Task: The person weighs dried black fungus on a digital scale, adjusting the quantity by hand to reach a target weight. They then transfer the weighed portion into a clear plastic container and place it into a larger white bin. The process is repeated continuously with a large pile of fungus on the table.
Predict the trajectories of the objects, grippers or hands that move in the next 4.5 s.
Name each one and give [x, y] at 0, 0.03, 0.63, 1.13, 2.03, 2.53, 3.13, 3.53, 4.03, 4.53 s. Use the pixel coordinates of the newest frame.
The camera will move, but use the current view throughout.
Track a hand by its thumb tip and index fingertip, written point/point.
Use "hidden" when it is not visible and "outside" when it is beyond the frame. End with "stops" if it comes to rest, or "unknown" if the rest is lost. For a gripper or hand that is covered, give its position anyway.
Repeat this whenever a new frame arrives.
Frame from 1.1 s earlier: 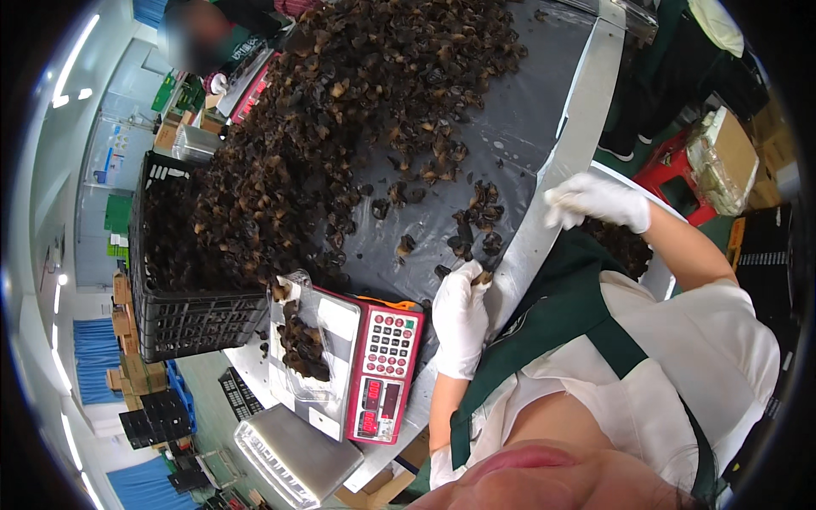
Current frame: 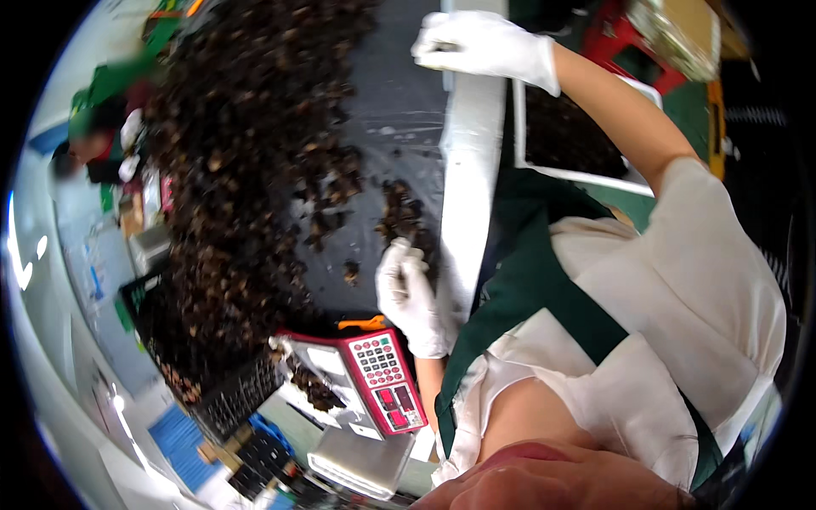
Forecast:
dark fungus piece: hidden hidden hidden [302, 150] [344, 171] [456, 236] [469, 216] hidden hidden hidden
left hand: [411, 258]/[400, 242] [417, 264]/[406, 248] [448, 276]/[426, 268] [452, 269]/[425, 263] [417, 284]/[396, 276] [456, 246]/[455, 243] [462, 229]/[457, 227] [421, 256]/[413, 257] [408, 288]/[391, 282] [397, 309]/[383, 306]
right hand: [423, 62]/[427, 53] [422, 63]/[425, 54] [409, 102]/[397, 90] [302, 145]/[292, 148] [353, 176]/[333, 168] [465, 246]/[458, 236] [473, 226]/[468, 215] [391, 149]/[375, 133] [335, 178]/[313, 181] [286, 167]/[276, 157]

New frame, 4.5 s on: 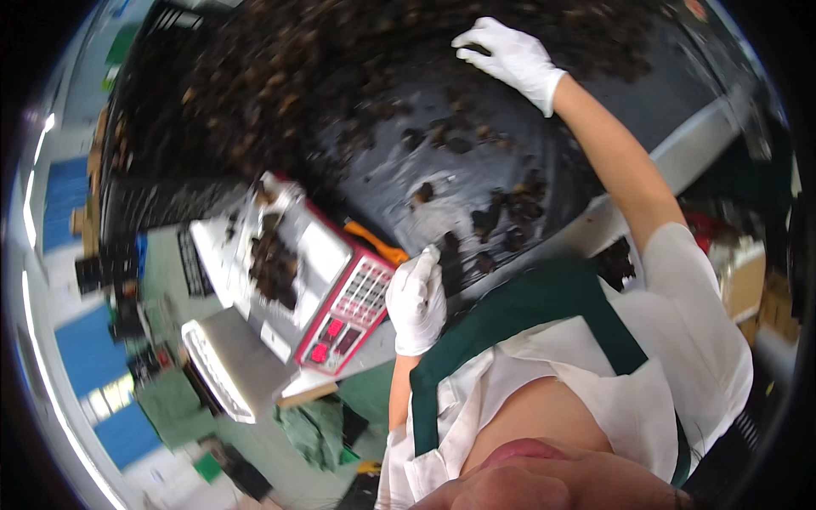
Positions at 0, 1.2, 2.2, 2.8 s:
dark brown fungus piece: hidden [260, 208] [326, 259] [421, 204]
left hand: [434, 264]/[436, 254] [275, 241]/[268, 236] [318, 245]/[326, 239] [406, 193]/[411, 185]
right hand: [463, 60]/[462, 44] [244, 232]/[260, 208] [333, 253]/[329, 244] [443, 172]/[444, 169]

